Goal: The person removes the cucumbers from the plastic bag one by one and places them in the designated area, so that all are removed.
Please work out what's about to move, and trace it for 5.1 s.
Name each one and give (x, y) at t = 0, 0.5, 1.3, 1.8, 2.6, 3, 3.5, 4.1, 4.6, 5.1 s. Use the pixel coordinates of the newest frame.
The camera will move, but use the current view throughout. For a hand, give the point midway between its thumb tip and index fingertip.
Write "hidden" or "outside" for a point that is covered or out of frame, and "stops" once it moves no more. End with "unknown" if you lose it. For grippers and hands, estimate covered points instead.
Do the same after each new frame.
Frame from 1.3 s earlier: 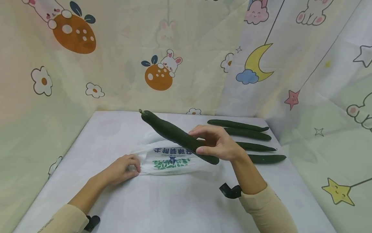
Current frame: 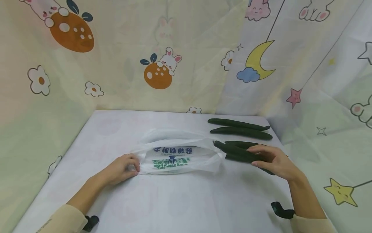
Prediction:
long green cucumber: (244, 156) (263, 164) (263, 167) stops
right hand: (255, 159) (270, 168) (266, 169) (266, 167) (253, 150) (241, 143) (231, 141) (200, 139) (182, 149) (171, 153)

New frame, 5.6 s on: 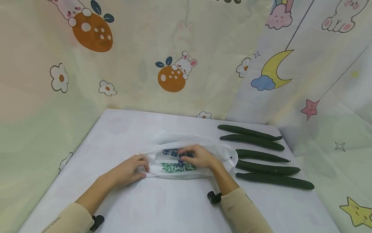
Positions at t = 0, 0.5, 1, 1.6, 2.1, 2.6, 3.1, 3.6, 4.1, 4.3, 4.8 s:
thick green cucumber: hidden (188, 146) (189, 145) (188, 149) (182, 153) (181, 157) (176, 160) (173, 161) (175, 160) (177, 159) (178, 161)
right hand: (181, 157) (184, 149) (187, 146) (185, 150) (186, 154) (186, 159) (183, 163) (182, 163) (184, 163) (186, 162) (188, 164)

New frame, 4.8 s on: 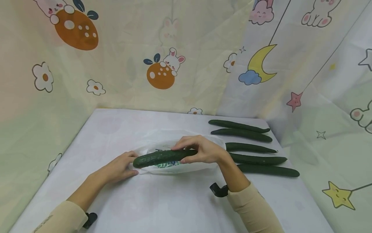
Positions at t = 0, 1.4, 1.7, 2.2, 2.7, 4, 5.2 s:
thick green cucumber: (168, 156) (183, 160) (188, 161) (201, 162) (213, 163) (248, 171) (257, 177)
right hand: (178, 158) (193, 162) (198, 164) (211, 164) (222, 166) (257, 176) (266, 180)

